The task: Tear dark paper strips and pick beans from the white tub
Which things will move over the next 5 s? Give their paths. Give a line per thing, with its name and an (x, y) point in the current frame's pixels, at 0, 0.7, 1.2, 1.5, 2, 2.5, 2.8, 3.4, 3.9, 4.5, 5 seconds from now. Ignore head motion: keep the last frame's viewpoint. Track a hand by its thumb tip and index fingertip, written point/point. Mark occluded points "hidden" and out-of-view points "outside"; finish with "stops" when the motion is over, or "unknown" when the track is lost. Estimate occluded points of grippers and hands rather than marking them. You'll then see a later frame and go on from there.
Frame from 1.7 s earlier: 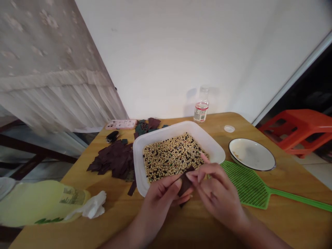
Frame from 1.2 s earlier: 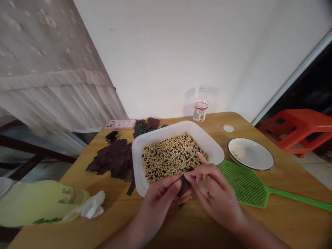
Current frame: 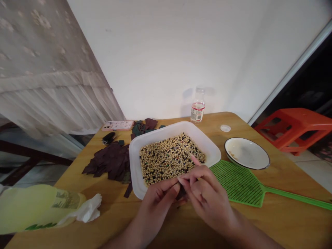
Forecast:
dark brown paper strip: (182, 189) (184, 182) (181, 182) (178, 179) (185, 182) (177, 177) (177, 181) (175, 175) (173, 180) (173, 184) (175, 183)
left hand: (184, 185)/(192, 182) (181, 183)/(189, 177) (180, 181)/(186, 175) (179, 180)/(186, 174) (180, 181)/(188, 176) (180, 173)/(184, 178) (177, 176)/(181, 183) (174, 171)/(179, 175) (173, 176)/(179, 181) (174, 180)/(180, 186) (175, 179)/(182, 188)
right hand: (188, 179)/(194, 197) (195, 175)/(202, 193) (194, 177)/(200, 195) (194, 178)/(201, 196) (202, 170)/(216, 191) (203, 168)/(218, 187) (191, 173)/(205, 187) (191, 178)/(201, 194) (191, 184)/(200, 200) (190, 191)/(192, 201) (191, 190)/(192, 201)

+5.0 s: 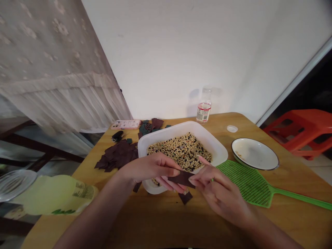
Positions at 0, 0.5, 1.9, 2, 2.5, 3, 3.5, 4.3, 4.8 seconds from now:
dark brown paper strip: (183, 178) (182, 182) (185, 180) (186, 174) (196, 167) (196, 166) (196, 165) stops
left hand: (184, 174)/(190, 183) (184, 178)/(191, 186) (188, 176)/(197, 178) (189, 173)/(197, 174) (198, 166)/(203, 165) (199, 165)/(203, 162) (196, 164)/(201, 161) (196, 164)/(202, 163) (198, 165)/(202, 163)
right hand: (199, 186)/(200, 196) (197, 188)/(198, 198) (198, 183)/(201, 192) (200, 181)/(202, 191) (205, 173)/(214, 191) (205, 172)/(213, 189) (210, 169)/(219, 189) (214, 162)/(231, 184) (213, 165)/(226, 185)

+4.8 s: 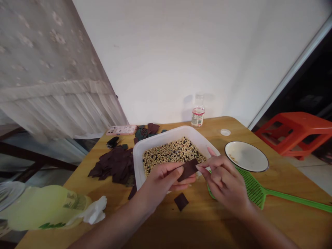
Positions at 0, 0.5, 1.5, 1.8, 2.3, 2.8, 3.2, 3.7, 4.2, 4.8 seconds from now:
dark brown paper strip: (188, 169) (190, 172) (187, 172) (188, 172) (191, 180) (190, 172) (190, 175) (190, 172) (189, 173) (186, 165)
left hand: (191, 170)/(196, 168) (191, 170)/(196, 168) (188, 171)/(195, 172) (190, 172)/(197, 173) (189, 175)/(197, 179) (188, 170)/(195, 170) (192, 172)/(199, 172) (192, 171)/(197, 168) (191, 170)/(196, 168) (183, 164)/(188, 161)
right hand: (206, 170)/(219, 189) (202, 165)/(213, 173) (203, 171)/(220, 187) (204, 172)/(223, 189) (205, 172)/(224, 189) (209, 166)/(227, 182) (200, 173)/(214, 191) (201, 169)/(210, 174) (201, 172)/(202, 174) (244, 153)/(234, 147)

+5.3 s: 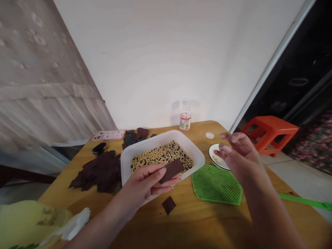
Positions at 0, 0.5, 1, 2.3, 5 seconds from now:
small dark brown paper square: (169, 205) (169, 205) (169, 205) (169, 205) (108, 224)
white enamel plate with dark rim: (222, 157) (222, 157) (222, 157) (222, 157) (241, 179)
left hand: (169, 168)/(175, 166) (160, 167)/(167, 161) (168, 177)/(176, 169) (160, 232)/(161, 214) (107, 226)/(107, 215)
right hand: (222, 147)/(229, 142) (222, 159)/(224, 158) (236, 165)/(235, 164) (222, 201)/(223, 192) (251, 180)/(264, 200)

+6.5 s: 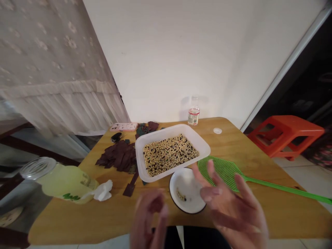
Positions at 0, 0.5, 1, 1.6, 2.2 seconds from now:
left hand: (173, 209)/(170, 193) (209, 205)/(214, 195) (225, 211)/(220, 207) (228, 216)/(229, 210) (227, 228)/(221, 231)
right hand: (235, 172)/(207, 164) (212, 176)/(189, 169) (214, 182)/(187, 173) (213, 182)/(194, 173) (207, 185)/(182, 183)

